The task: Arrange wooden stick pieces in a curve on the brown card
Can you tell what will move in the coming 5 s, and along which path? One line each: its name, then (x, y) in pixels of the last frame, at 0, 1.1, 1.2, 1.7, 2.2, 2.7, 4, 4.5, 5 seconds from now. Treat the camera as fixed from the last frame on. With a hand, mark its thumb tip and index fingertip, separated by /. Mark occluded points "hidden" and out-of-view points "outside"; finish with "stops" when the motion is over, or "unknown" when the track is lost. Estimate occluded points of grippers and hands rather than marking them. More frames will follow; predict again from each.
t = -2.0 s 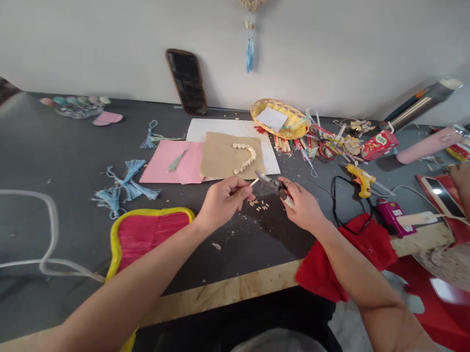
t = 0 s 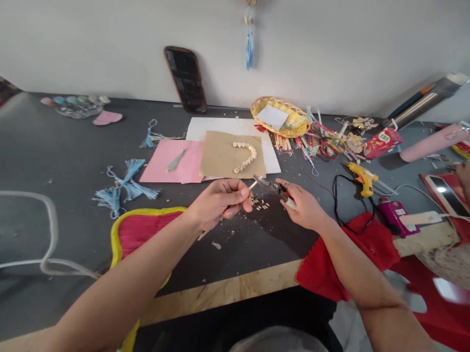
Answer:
long thin wooden stick: (250, 187) (252, 186) (252, 186) (253, 187) (252, 188) (255, 186) (265, 199) (257, 189) (259, 191)
pruning shears with red and white handles: (278, 190) (282, 189) (282, 189) (281, 192) (280, 192) (291, 181) (290, 180) (290, 183) (317, 161)
left hand: (255, 192)/(248, 200) (255, 189)/(253, 199) (255, 189)/(253, 199) (257, 189)/(258, 196) (255, 192)/(255, 200) (251, 189)/(251, 193) (259, 200)/(260, 201) (252, 192)/(257, 190) (254, 193)/(257, 194)
right hand: (285, 202)/(275, 184) (283, 201)/(285, 200) (283, 201)/(284, 200) (281, 203)/(281, 198) (282, 203)/(277, 185) (290, 191)/(296, 176) (289, 190)/(285, 193) (294, 195)/(300, 193) (307, 182)/(309, 176)

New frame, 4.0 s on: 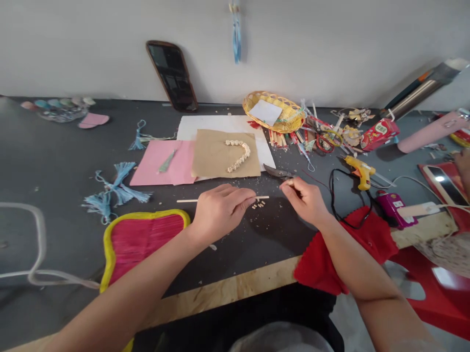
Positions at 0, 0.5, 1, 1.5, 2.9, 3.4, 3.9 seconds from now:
long thin wooden stick: (258, 198) (250, 188) (251, 190) (241, 180) hidden hidden hidden
pruning shears with red and white handles: (284, 177) (285, 180) (310, 156) (272, 184) (266, 192) stops
left hand: (252, 200)/(254, 200) (244, 192)/(250, 189) (246, 193)/(250, 193) (243, 184)/(245, 189) (248, 194)/(249, 206) (250, 194)/(247, 208) (252, 197)/(248, 207)
right hand: (283, 188)/(280, 190) (290, 191)/(296, 190) (301, 178)/(303, 172) (283, 203)/(273, 193) (269, 204)/(268, 178) (273, 203)/(267, 178) (278, 206)/(266, 183)

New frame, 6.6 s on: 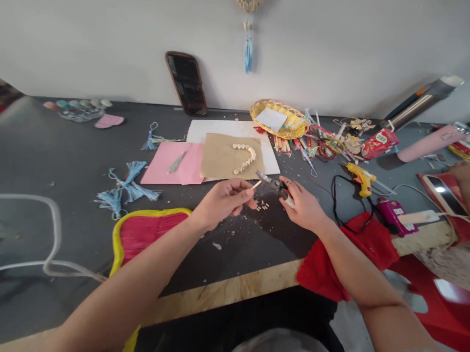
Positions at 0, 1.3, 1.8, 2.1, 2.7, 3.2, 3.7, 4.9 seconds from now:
long thin wooden stick: (254, 186) (254, 189) (254, 190) (255, 189) (254, 190) (249, 194) (245, 196) (254, 192)
left hand: (257, 190)/(253, 197) (258, 189)/(256, 199) (258, 187)/(257, 198) (258, 188)/(257, 198) (260, 189)/(257, 199) (257, 187)/(263, 193) (254, 186)/(263, 191) (258, 191)/(263, 180)
right hand: (282, 200)/(279, 179) (287, 202)/(284, 200) (286, 202)/(285, 201) (285, 200)/(288, 202) (284, 202)/(285, 199) (283, 204)/(283, 199) (281, 207)/(281, 203) (281, 205)/(280, 189)

